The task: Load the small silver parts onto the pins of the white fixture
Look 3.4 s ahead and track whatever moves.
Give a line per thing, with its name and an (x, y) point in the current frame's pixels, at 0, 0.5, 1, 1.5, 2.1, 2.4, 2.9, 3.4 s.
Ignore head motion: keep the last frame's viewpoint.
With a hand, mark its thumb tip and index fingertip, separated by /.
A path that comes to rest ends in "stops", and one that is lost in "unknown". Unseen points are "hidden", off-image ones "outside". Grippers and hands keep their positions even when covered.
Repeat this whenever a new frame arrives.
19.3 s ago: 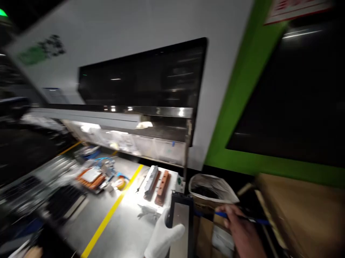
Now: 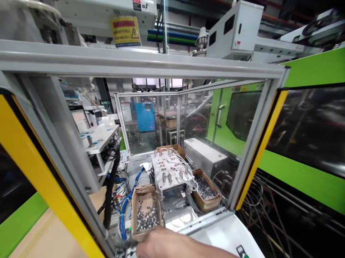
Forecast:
handful of small silver parts: hidden hidden hidden hidden (160, 219) (162, 219) (171, 214) (173, 212)
right hand: outside (159, 205)/(159, 203) (178, 158)/(177, 160) (189, 163)/(187, 163) (177, 163)/(177, 166) (175, 164)/(177, 167) (175, 188)/(172, 188) (179, 143)/(178, 139)

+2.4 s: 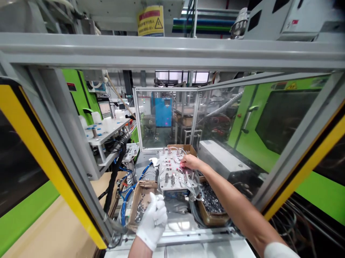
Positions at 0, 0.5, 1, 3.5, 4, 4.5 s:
handful of small silver parts: (156, 219) (164, 218) (170, 215) (159, 257) (161, 251) (161, 257)
left hand: (152, 194)/(159, 198) (161, 202)/(168, 211) (170, 206)/(172, 202) (157, 233)/(161, 235) (156, 233)/(160, 232) (158, 231)/(161, 237)
right hand: (182, 166)/(183, 169) (173, 192)/(170, 192) (187, 144)/(187, 141) (189, 173)/(185, 177) (187, 175)/(186, 177) (184, 174)/(188, 176)

